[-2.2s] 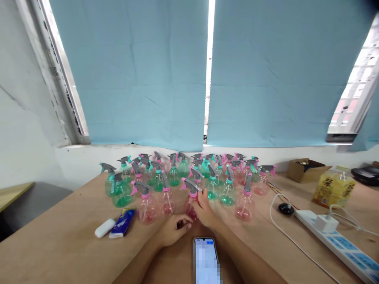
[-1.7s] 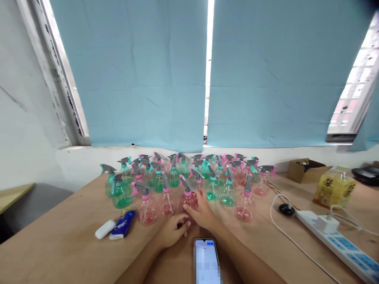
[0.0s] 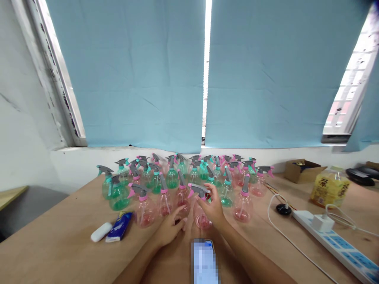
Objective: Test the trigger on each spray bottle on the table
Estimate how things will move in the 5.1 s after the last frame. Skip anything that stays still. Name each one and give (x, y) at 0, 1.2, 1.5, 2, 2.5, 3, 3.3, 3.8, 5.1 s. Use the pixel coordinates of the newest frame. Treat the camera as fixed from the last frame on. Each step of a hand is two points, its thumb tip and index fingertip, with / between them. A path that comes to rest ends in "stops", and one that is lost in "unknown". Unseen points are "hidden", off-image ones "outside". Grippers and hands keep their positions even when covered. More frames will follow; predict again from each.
pink spray bottle: (203, 211) (201, 216) (202, 216) (201, 216) (201, 217) (201, 217) (200, 209) (200, 202) (200, 185)
left hand: (187, 219)/(187, 206) (189, 221)/(191, 215) (189, 222)/(187, 229) stops
right hand: (197, 197)/(204, 186) (198, 204)/(193, 203) (198, 204)/(193, 203) (198, 204)/(195, 205) (198, 205)/(194, 205) (198, 205)/(194, 205) (198, 195)/(194, 190) (198, 197)/(201, 184) (210, 176)/(206, 174)

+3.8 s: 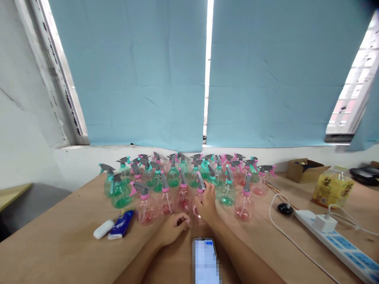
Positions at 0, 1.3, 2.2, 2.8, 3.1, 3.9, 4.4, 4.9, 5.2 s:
pink spray bottle: (201, 200) (201, 183) stops
green spray bottle: (213, 181) (213, 184) (218, 183) (202, 211) (202, 212) (203, 214) stops
right hand: (199, 196)/(202, 183) (211, 174)/(208, 173) (214, 180)/(212, 179) (198, 195)/(200, 186) (195, 197)/(193, 191) (197, 203)/(191, 200) (197, 202)/(192, 201) (198, 202)/(193, 201) (198, 203)/(190, 199)

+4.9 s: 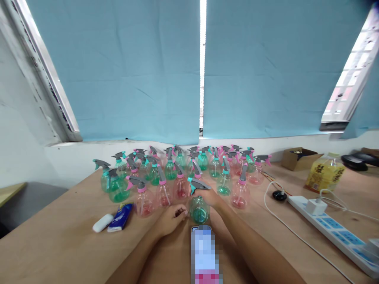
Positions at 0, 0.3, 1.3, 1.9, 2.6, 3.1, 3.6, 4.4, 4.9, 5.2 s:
green spray bottle: (200, 205) (200, 205) (211, 197) (213, 186) stops
green spray bottle: (224, 182) (224, 182) (224, 182) (224, 182) (224, 182) (223, 176) hidden (195, 201) (197, 203) (197, 204)
right hand: (194, 194)/(189, 193) (195, 194)/(187, 191) (210, 185)/(211, 179) (210, 178)/(214, 169) (219, 155)/(223, 151) unknown

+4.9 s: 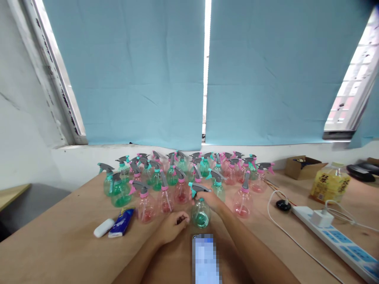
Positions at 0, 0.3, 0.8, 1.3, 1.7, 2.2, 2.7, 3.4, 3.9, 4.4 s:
green spray bottle: (201, 210) (201, 210) (201, 211) (201, 211) (201, 211) (201, 211) (205, 190) (227, 173) (226, 182) (226, 184)
right hand: (197, 198)/(190, 195) (198, 198)/(189, 196) (198, 198)/(191, 196) (198, 198)/(191, 196) (198, 198)/(189, 195) (196, 199)/(190, 195) (205, 172)/(205, 172) (227, 163)/(229, 164) (226, 171)/(226, 170) (229, 165)/(231, 165)

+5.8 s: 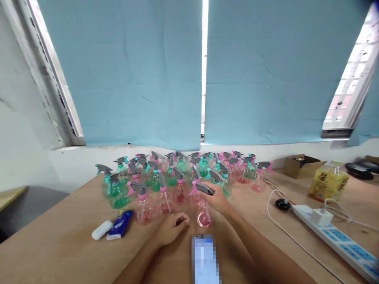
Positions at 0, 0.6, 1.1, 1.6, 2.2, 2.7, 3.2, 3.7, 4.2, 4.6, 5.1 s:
pink spray bottle: (203, 209) (201, 210) (200, 211) (201, 211) (200, 211) (200, 211) (201, 210) (221, 206) (239, 198) stops
left hand: (190, 220)/(190, 225) (190, 220)/(190, 225) (190, 220)/(190, 226) (190, 220)/(190, 225) (190, 220)/(190, 225) (190, 220)/(190, 225) (190, 220)/(190, 225) (189, 221)/(190, 225) (189, 221)/(190, 225) (189, 221)/(190, 226) (157, 203)/(147, 194)
right hand: (198, 192)/(197, 187) (198, 199)/(190, 198) (198, 199)/(187, 197) (198, 199)/(190, 199) (197, 198)/(188, 196) (197, 199)/(188, 196) (195, 197)/(191, 191) (224, 200)/(221, 193) (240, 184)/(243, 179) (236, 184)/(243, 178) (225, 204)/(225, 197)

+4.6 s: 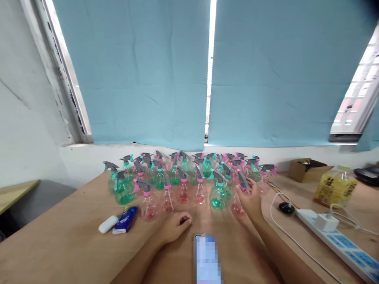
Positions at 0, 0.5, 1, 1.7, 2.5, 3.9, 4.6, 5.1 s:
pink spray bottle: (149, 204) (147, 202) (144, 207) (196, 211) (204, 210) (202, 210) (176, 215) (146, 209)
left hand: (192, 220)/(193, 225) (161, 201)/(152, 192) (145, 192)/(137, 185) (188, 195)/(186, 179) (189, 218)/(182, 226) (190, 219)/(184, 227) (183, 225)/(174, 204) (151, 213)/(143, 201)
right hand: (239, 186)/(246, 179) (228, 204)/(228, 198) (215, 218)/(209, 213) (189, 195)/(184, 187) (200, 200)/(194, 198) (199, 199)/(193, 198) (179, 195)/(173, 191) (164, 189)/(160, 184)

